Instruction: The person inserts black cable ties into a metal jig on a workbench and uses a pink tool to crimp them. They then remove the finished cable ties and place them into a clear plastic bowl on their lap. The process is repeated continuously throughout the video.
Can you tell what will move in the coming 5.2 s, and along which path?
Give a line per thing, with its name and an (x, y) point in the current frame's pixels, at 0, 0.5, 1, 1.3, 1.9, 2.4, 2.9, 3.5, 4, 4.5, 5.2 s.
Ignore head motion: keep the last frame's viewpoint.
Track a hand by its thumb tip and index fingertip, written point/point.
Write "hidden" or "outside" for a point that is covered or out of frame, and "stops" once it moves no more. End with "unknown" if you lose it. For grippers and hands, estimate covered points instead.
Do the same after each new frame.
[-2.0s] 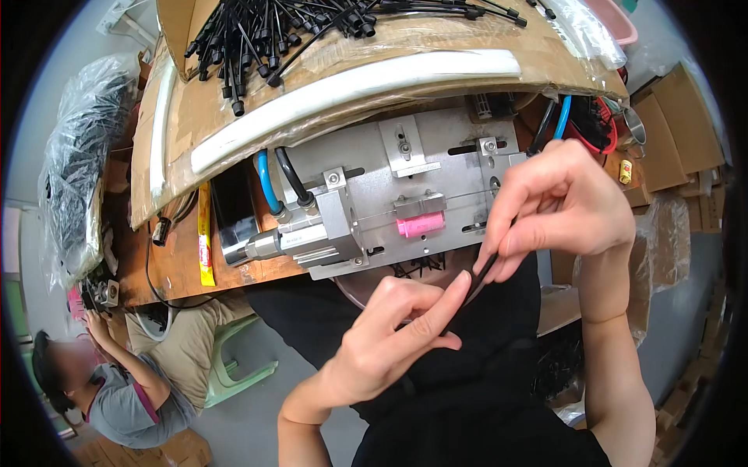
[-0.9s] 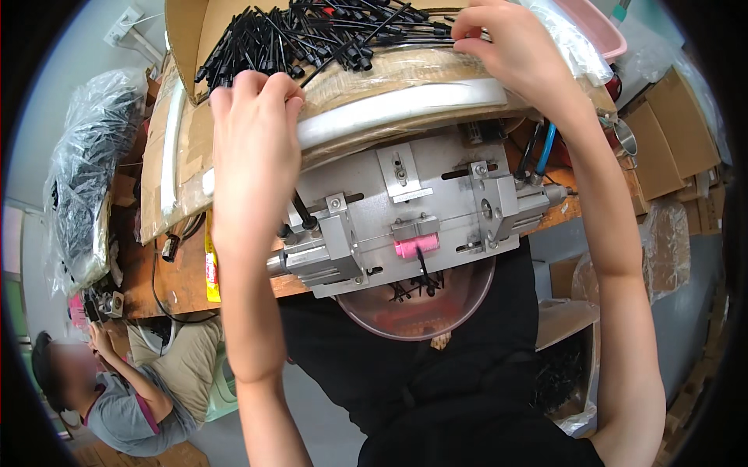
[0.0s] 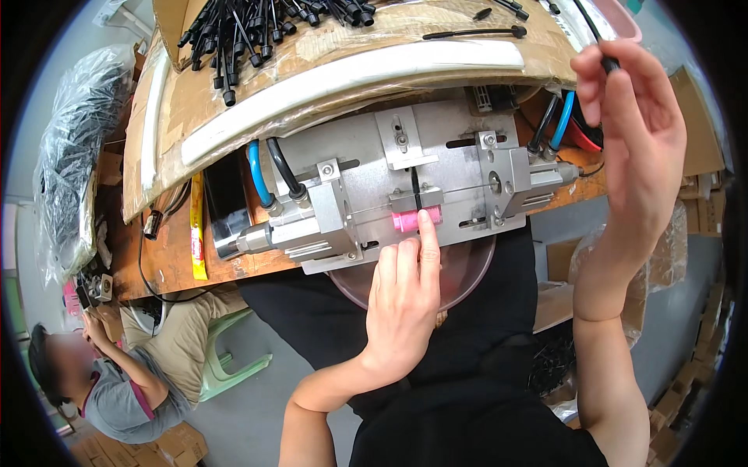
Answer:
black cable tie: (416, 194) (423, 228) hidden hidden hidden hidden hidden hidden hidden hidden hidden
black cable tie: (590, 26) (430, 214) (421, 224) hidden hidden hidden hidden hidden hidden hidden hidden
black cable tie: hidden hidden hidden (355, 22) (395, 118) (419, 192) (417, 196) (416, 226) hidden hidden hidden
black cable tie: (473, 33) (473, 33) (473, 33) (466, 31) outside (565, 52) (577, 132) (421, 215) hidden hidden hidden
black cable tie: hidden hidden hidden hidden hidden hidden hidden hidden hidden (389, 3) (557, 32)
left hand: (419, 267)/(423, 210) (415, 294)/(406, 229) (372, 136)/(378, 82) (354, 33)/(354, 8) outside (418, 270)/(422, 214) (411, 278)/(420, 210) (396, 305)/(404, 245) (369, 268)/(383, 198) (323, 65)/(331, 48) (414, 273)/(421, 217)
right hand: (615, 76)/(595, 46) (442, 271)/(437, 220) (494, 204)/(470, 165) (508, 26)/(496, 11) outside (610, 118)/(580, 77) (559, 208)/(569, 180) (436, 271)/(426, 222) (442, 267)/(421, 217) outside (585, 77)/(561, 45)

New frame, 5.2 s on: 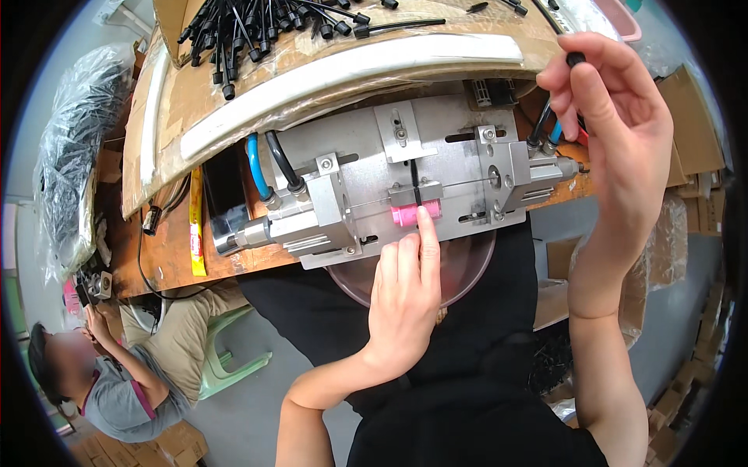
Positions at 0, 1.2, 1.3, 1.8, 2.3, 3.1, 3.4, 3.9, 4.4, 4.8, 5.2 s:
black cable tie: hidden outside (359, 9) (355, 181) (414, 187) hidden hidden hidden hidden hidden hidden
black cable tie: hidden hidden outside (527, 0) (568, 73) (419, 208) (417, 274) hidden hidden hidden hidden
red plastic basket: (589, 115) (589, 115) (589, 115) (589, 115) (589, 115) (589, 115) (589, 115) (589, 115) (589, 115) (586, 119) (567, 118)
left hand: (414, 268)/(421, 212) (350, 11)/outside (345, 15)/(348, 1) (362, 243)/(378, 204) (414, 267)/(422, 207) (377, 261)/(365, 196) (412, 259)/(427, 231) (101, 316)/(172, 315) (530, 269)/(548, 204) (481, 273)/(492, 217) (475, 278)/(483, 225)
right hand: (584, 70)/(559, 39) outside outside outside (561, 168)/(566, 129) (435, 272)/(424, 222) (433, 340)/(417, 315) (445, 392)/(444, 381) (596, 163)/(601, 163) (622, 130)/(622, 126) (585, 118)/(587, 109)

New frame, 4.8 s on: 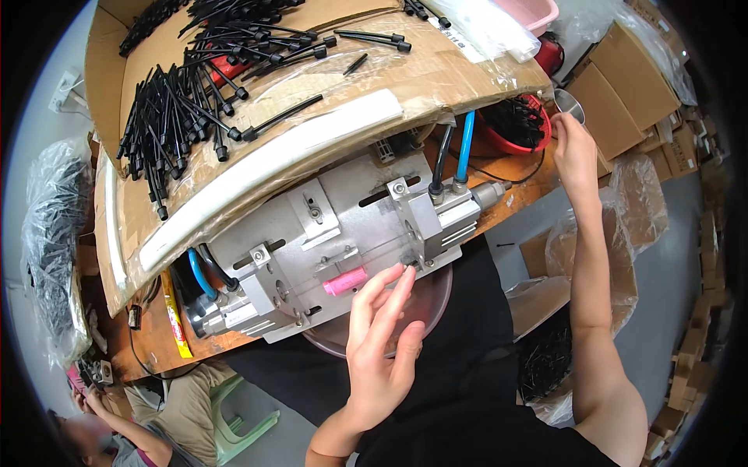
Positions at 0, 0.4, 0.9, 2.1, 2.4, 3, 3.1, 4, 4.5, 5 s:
black cable tie: (283, 117) (283, 117) (280, 115) (368, 266) (392, 292) (349, 246) (351, 249) hidden hidden hidden
small black pin tool: (355, 64) (355, 64) (347, 66) (366, 243) (388, 259) hidden hidden hidden hidden hidden
black cable tie: hidden hidden hidden hidden hidden hidden hidden (222, 177) (341, 257) (335, 252)
black cable tie: hidden hidden hidden hidden hidden hidden hidden hidden (410, 54) (408, 271)
red plastic basket: (514, 124) (493, 131) (439, 150) stops
left hand: (419, 320)/(412, 271) (413, 327)/(407, 279) (242, 118)/(245, 99) (344, 329)/(356, 296) (371, 359)/(374, 325) (370, 313)/(352, 268) (369, 315)/(351, 269) (222, 189)/(221, 166) (362, 328)/(352, 282) (354, 316)/(336, 260)
right hand: (555, 122)/(555, 117) (513, 123)/(513, 113) (366, 53)/(369, 45) (356, 245)/(357, 241) (377, 287)/(379, 277) (414, 239)/(397, 230) (420, 247)/(407, 243) outside (413, 67)/(395, 50) (411, 300)/(398, 258)

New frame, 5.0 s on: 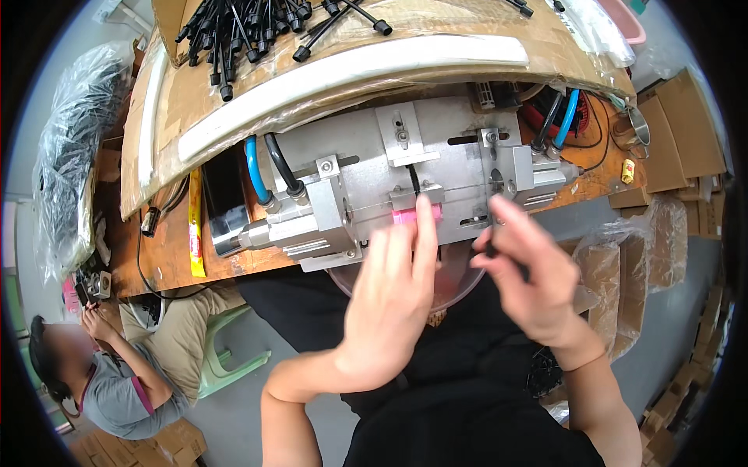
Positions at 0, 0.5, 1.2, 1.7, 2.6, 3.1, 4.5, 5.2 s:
black cable tie: (491, 222) (418, 209) hidden hidden hidden hidden hidden hidden
black cable tie: (365, 14) (395, 36) (415, 192) (408, 182) hidden hidden hidden hidden
black cable tie: (324, 29) (324, 29) (324, 29) (324, 29) (389, 194) (409, 192) hidden hidden
black cable tie: hidden hidden hidden hidden hidden hidden outside (416, 186)
left hand: (412, 259)/(419, 191) (409, 55)/(403, 32) (422, 272)/(420, 220) (411, 239)/(416, 170) (393, 273)/(393, 215) (414, 268)/(421, 211) (318, 24)/outside (412, 270)/(424, 208)
right hand: (480, 254)/(490, 203) (427, 268)/(421, 215) (598, 38)/(590, 25) (528, 19)/(526, 12) outside (552, 175)/(561, 136) outside (640, 114)/(623, 78)

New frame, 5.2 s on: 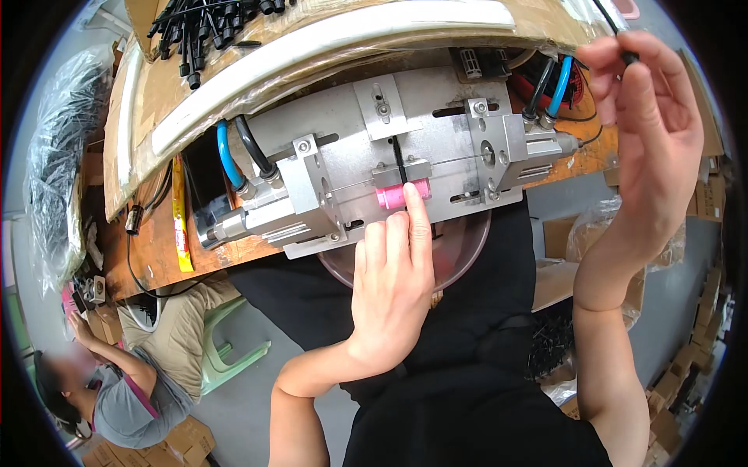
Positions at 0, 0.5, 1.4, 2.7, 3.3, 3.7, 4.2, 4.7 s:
black cable tie: (610, 23) (407, 190) hidden hidden hidden hidden hidden hidden
clear pinkish plastic bowl: (438, 248) (438, 248) (407, 252) (399, 253) (399, 245) stops
pair of black cable ties: hidden hidden hidden hidden (444, 263) (486, 247) (513, 235) (525, 234)
left hand: (401, 251)/(408, 185) (368, 274)/(358, 208) (399, 250)/(405, 235) (362, 296)/(364, 286) (332, 281)/(335, 269) (393, 238)/(397, 228) (388, 287)/(393, 273) (366, 254)/(367, 249)
right hand: (635, 75)/(614, 38) (430, 249)/(415, 198) (467, 245)/(463, 236) (411, 230)/(412, 220) (456, 263)/(457, 258) (492, 258)/(490, 256) (511, 254)/(504, 256) (525, 246)/(513, 232)

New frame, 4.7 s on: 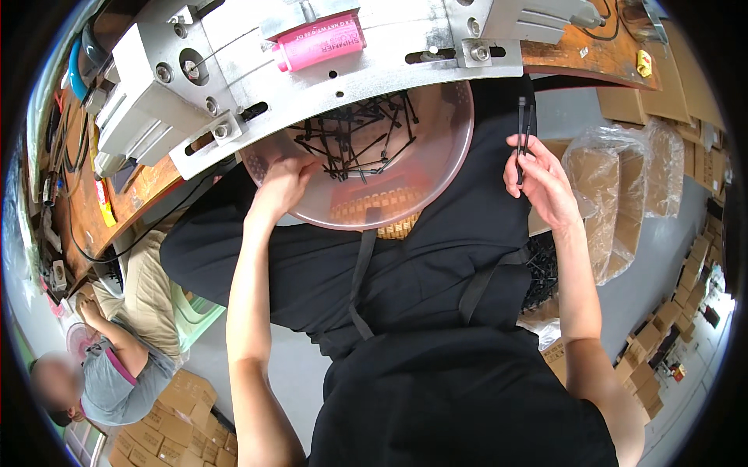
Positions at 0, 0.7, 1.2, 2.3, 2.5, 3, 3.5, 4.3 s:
pair of black cable ties: (522, 140) (530, 148) (437, 229) (268, 205) (274, 200) (288, 192) hidden hidden
bunch of black cable ties: hidden hidden hidden (390, 122) (401, 177) (419, 202) (418, 199) hidden
left hand: (320, 167)/(323, 161) (356, 174)/(360, 154) (422, 243)/(421, 227) (274, 233)/(290, 226) (282, 229)/(299, 221) (292, 225)/(313, 210) (362, 233)/(373, 228) (292, 237)/(286, 212)
right hand: (522, 155)/(506, 137) (527, 164)/(514, 151) (460, 229)/(449, 214) (393, 139)/(387, 128) (401, 168)/(377, 167) (438, 174)/(385, 171) (446, 164)/(392, 177) (385, 122)/(374, 104)

